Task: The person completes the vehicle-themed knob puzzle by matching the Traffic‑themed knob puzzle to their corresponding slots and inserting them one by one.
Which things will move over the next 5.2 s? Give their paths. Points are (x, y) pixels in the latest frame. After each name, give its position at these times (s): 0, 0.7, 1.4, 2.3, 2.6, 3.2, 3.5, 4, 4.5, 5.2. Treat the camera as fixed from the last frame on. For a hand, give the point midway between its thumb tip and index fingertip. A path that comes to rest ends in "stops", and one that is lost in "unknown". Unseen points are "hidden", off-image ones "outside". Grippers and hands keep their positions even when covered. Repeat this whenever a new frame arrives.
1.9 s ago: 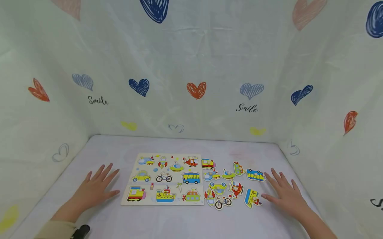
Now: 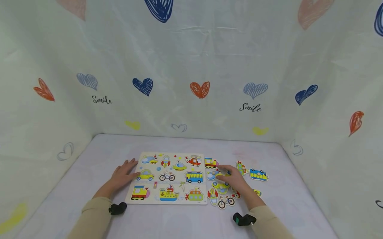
blue airplane puzzle piece: (214, 176) (214, 176) (214, 176) (214, 177) (213, 175) (194, 173) (182, 170) (171, 170) (160, 165) (149, 161)
right hand: (215, 173) (212, 175) (212, 175) (212, 176) (212, 176) (193, 173) (180, 171) (168, 170) (158, 165) (147, 161)

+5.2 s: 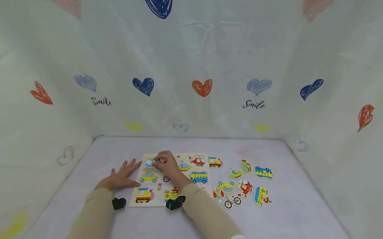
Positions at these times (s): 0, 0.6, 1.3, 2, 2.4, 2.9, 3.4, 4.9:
right hand: (150, 163) (147, 159) (147, 159) (148, 160) (148, 161) (148, 161) (151, 160) (181, 166)

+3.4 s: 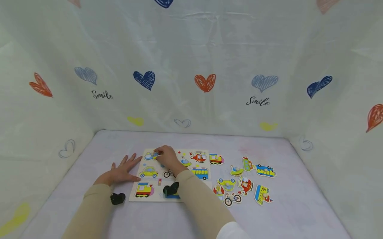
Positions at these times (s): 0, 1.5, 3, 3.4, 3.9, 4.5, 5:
right hand: (152, 156) (181, 163) (216, 189) (215, 195) (216, 197) stops

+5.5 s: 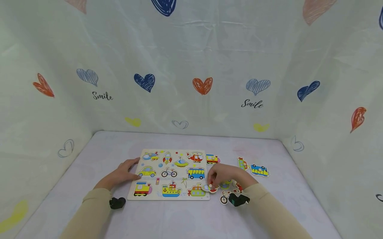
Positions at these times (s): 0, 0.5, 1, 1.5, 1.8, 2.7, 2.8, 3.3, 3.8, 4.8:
red-finned rocket puzzle piece: (210, 188) (196, 178) (182, 167) (173, 161) (170, 160) (168, 157) stops
right hand: (209, 189) (194, 180) (180, 167) (171, 161) (168, 160) (165, 159) (165, 159) (165, 160) (165, 161) (168, 158)

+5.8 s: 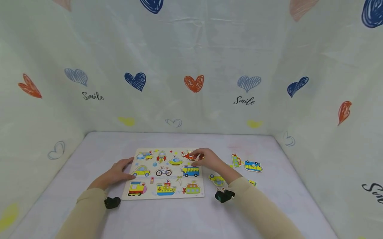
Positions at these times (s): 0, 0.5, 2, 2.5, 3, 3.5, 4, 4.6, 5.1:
yellow flying saucer puzzle piece: hidden hidden (226, 168) (226, 168) (218, 163) (204, 162) (192, 162) (178, 161) (175, 161)
right hand: (189, 161) (208, 165) (225, 168) (225, 168) (218, 163) (203, 161) (189, 161) (176, 160) (173, 161)

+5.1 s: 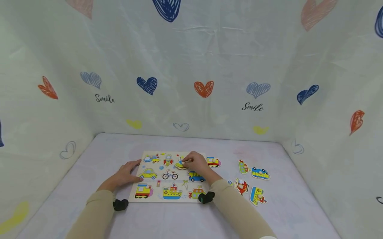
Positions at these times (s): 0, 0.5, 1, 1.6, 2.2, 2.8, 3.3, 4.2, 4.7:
right hand: (179, 164) (179, 165) (179, 165) (179, 166) (182, 166) (195, 168) (211, 173) (232, 185) (238, 188)

